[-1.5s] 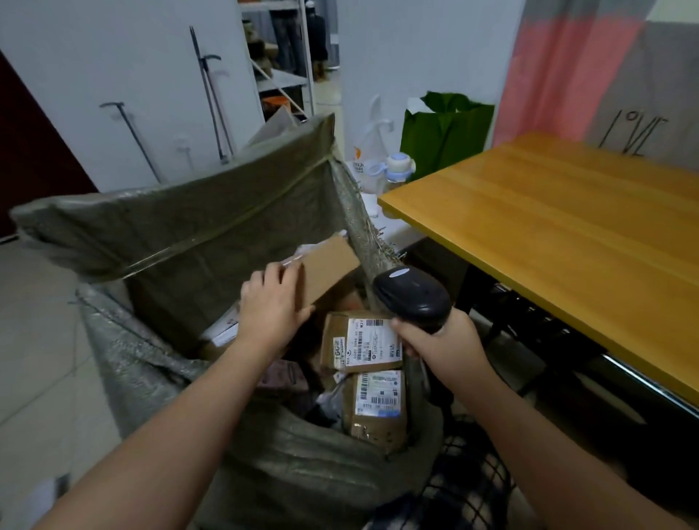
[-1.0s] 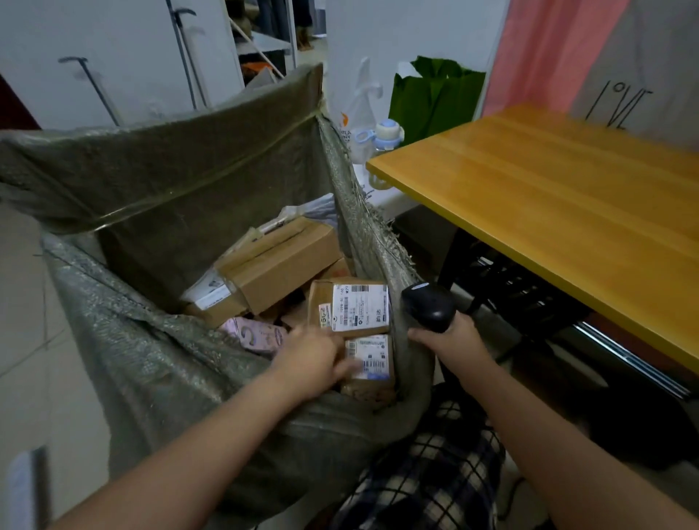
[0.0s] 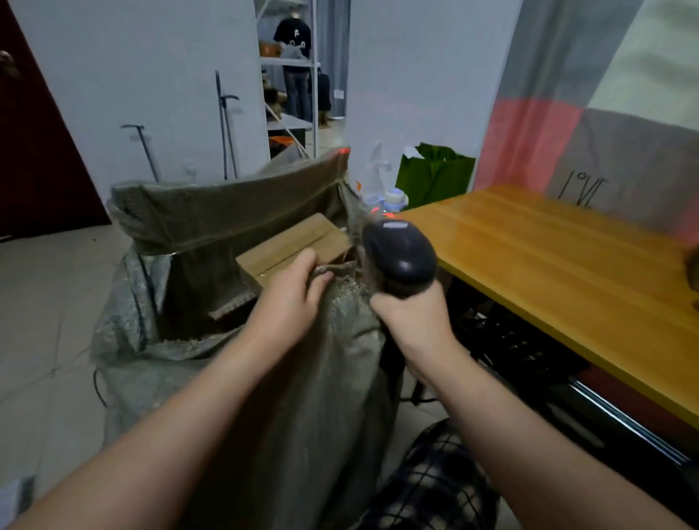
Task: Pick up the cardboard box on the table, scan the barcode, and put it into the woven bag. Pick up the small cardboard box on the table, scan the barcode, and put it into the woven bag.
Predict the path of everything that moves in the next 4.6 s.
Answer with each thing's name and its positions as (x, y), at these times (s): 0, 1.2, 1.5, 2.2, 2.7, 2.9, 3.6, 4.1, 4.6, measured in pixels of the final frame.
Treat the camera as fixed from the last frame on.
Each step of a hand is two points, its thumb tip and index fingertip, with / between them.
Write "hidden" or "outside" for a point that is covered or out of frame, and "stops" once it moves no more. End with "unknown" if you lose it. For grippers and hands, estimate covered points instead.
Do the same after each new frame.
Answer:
black barcode scanner: (400, 262) (568, 345) outside outside outside outside outside outside outside
gray-green woven bag: (246, 339) (415, 253) stops
small flat cardboard box: hidden outside outside outside (605, 296) (610, 292) (617, 253) (614, 249) (609, 251)
left hand: (331, 269)/(323, 270) (509, 330)/(498, 327) (674, 312)/(665, 305) outside (632, 241)/(644, 243) (665, 245)/(681, 234) (585, 249)/(581, 248) (586, 246)/(574, 235) (581, 247)/(568, 233)
right hand: (370, 301)/(379, 276) (541, 356)/(553, 342) outside outside outside (676, 295)/outside (696, 306)/outside (670, 334)/(668, 338) (666, 334)/(667, 342)

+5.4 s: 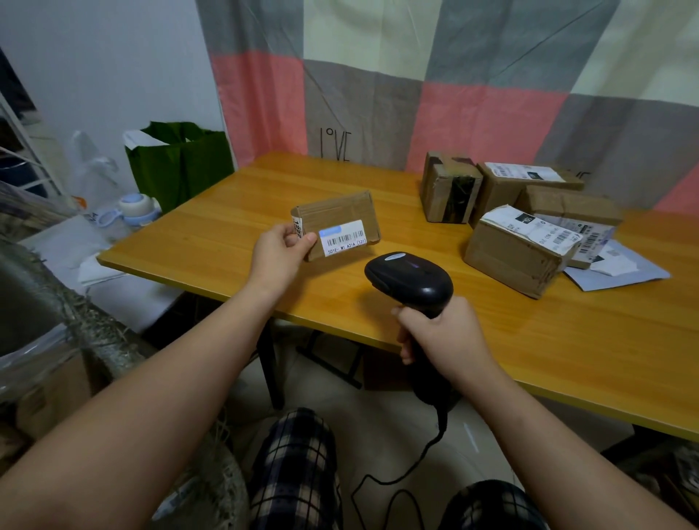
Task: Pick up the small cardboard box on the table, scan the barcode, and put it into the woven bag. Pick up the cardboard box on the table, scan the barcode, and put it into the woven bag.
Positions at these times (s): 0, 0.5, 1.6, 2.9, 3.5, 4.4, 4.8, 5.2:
black barcode scanner: (415, 295) (188, 370) (294, 353) (548, 248) (481, 246) (505, 240) (466, 257) (466, 269)
small flat cardboard box: (336, 225) (77, 357) hidden hidden hidden hidden hidden hidden
small cardboard box with 15H label: (521, 251) (521, 251) (521, 251) (464, 246) (413, 253) (453, 234) (415, 235) (386, 242)
left hand: (312, 234)/(302, 227) (72, 391)/(46, 386) (216, 340)/(215, 321) (455, 258)/(447, 222) (397, 235)/(404, 216) (443, 263)/(431, 204) (415, 203)/(408, 186) (377, 226)/(363, 198)
right hand: (394, 312)/(397, 322) (175, 410)/(183, 413) (278, 373)/(283, 369) (525, 228)/(529, 217) (452, 231)/(460, 226) (491, 217)/(483, 228) (446, 234)/(433, 243) (434, 257)/(439, 267)

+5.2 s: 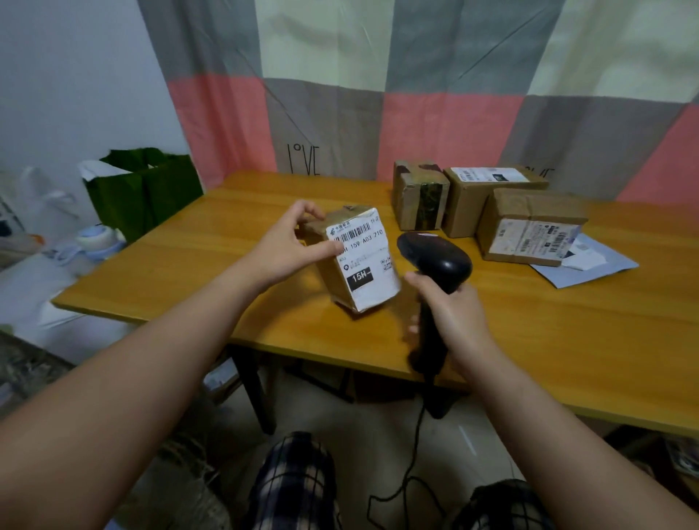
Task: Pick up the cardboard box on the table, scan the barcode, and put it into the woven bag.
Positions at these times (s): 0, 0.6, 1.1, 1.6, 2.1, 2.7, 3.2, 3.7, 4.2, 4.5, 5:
black barcode scanner: (436, 282) (423, 297) (434, 302) (438, 295) (325, 339) (132, 472) (185, 468) (221, 442) (359, 343) (511, 279) (536, 171)
small cardboard box with 15H label: (355, 259) (363, 260) (380, 256) (368, 250) (239, 300) (28, 515) (103, 495) outside hidden hidden hidden
cardboard box with black tape: (419, 196) (419, 196) (419, 196) (419, 196) (419, 196) (419, 196) (419, 196) (419, 196) (419, 196) (419, 196) (415, 212)
left hand: (343, 244)/(327, 217) (360, 264)/(342, 216) (384, 272)/(357, 216) (370, 244)/(337, 200) (259, 308)/(195, 249) (66, 521)/outside (136, 512)/(86, 466) (152, 529)/(129, 461) (275, 344)/(265, 311) (409, 264)/(400, 238) (449, 164)/(430, 157)
right hand: (403, 272)/(410, 282) (393, 306)/(400, 313) (411, 314)/(413, 319) (411, 305)/(416, 320) (297, 364)/(310, 382) (110, 511)/(126, 499) (164, 503)/(176, 485) (202, 473)/(214, 464) (334, 358)/(345, 365) (478, 287)/(490, 302) (519, 147)/(529, 152)

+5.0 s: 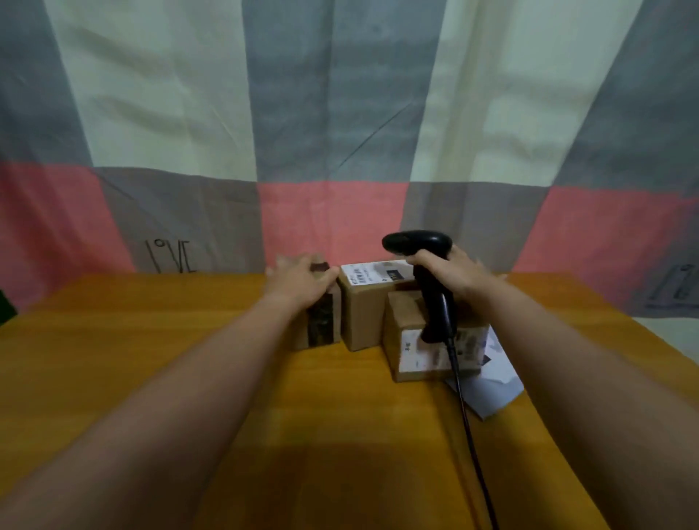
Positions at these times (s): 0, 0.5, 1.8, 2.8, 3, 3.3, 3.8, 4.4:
black barcode scanner: (431, 275) (402, 304) outside outside outside hidden hidden hidden
cardboard box with black tape: (313, 311) (288, 332) (107, 506) (82, 472) outside hidden hidden hidden
left hand: (336, 267)/(316, 256) (319, 290)/(297, 274) outside/(9, 497) outside outside unknown
right hand: (408, 253)/(421, 250) (378, 287)/(381, 291) outside outside outside unknown

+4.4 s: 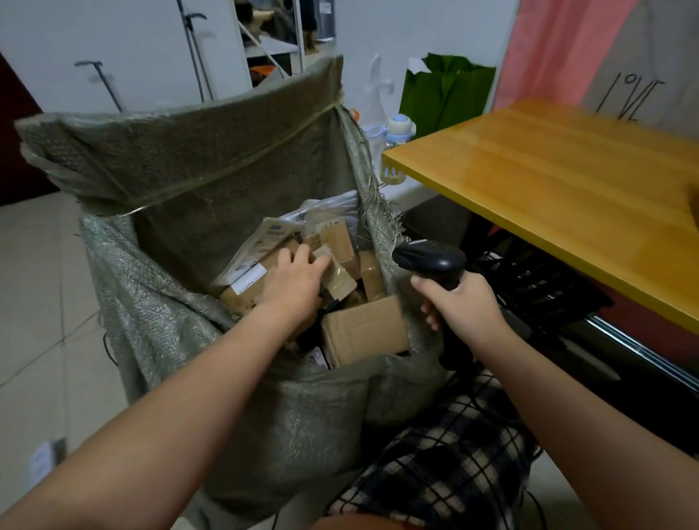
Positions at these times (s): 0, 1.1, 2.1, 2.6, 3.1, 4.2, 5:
black barcode scanner: (434, 266) outside outside outside outside (373, 235) (561, 219)
cardboard box with black tape: (325, 279) (313, 302) stops
cardboard box with wide white label: outside outside outside (615, 194) (617, 190) (293, 227) (240, 267)
left hand: (317, 294)/(326, 254) (631, 252)/(637, 211) outside (653, 215)/(609, 151) (648, 213)/(599, 153) (293, 240)/(272, 192) (473, 200)/(465, 173)
right hand: (413, 278)/(421, 294) outside outside outside outside (355, 247)/(361, 259) (531, 225)/(534, 242)

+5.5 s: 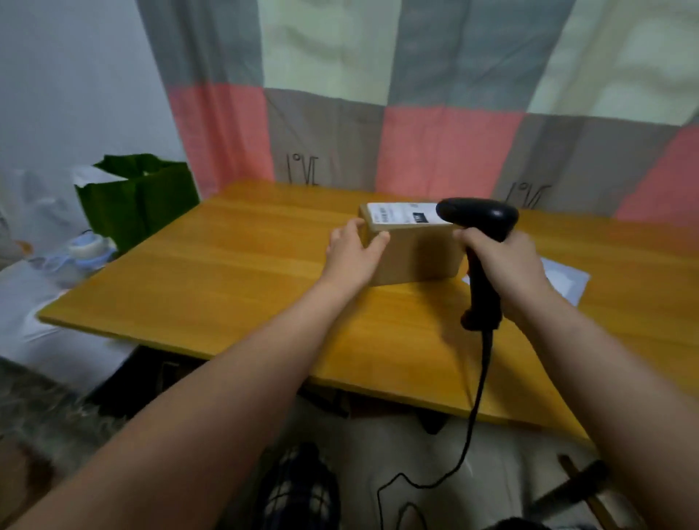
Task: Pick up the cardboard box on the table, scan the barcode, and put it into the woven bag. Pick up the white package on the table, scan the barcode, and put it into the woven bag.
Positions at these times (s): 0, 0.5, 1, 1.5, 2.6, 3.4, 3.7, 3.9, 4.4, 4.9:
black barcode scanner: (481, 246) (450, 237) (397, 285) (442, 267) (155, 413) (42, 492) (56, 486) (40, 500) (74, 487) (400, 365)
large cardboard box with 15H label: (413, 243) (385, 240) (336, 247) (362, 258) (76, 426) outside outside outside outside outside
left hand: (386, 232)/(364, 222) (349, 216)/(345, 212) (315, 195)/(312, 182) (334, 186)/(343, 182) outside/(2, 458) outside outside outside outside (309, 356)/(294, 313)
right hand: (453, 231)/(460, 247) (426, 221)/(434, 234) (368, 280)/(372, 287) (414, 264)/(420, 282) (129, 468)/(150, 388) outside/(44, 488) outside/(59, 481) outside/(45, 498) outside/(73, 483) (371, 373)/(380, 384)

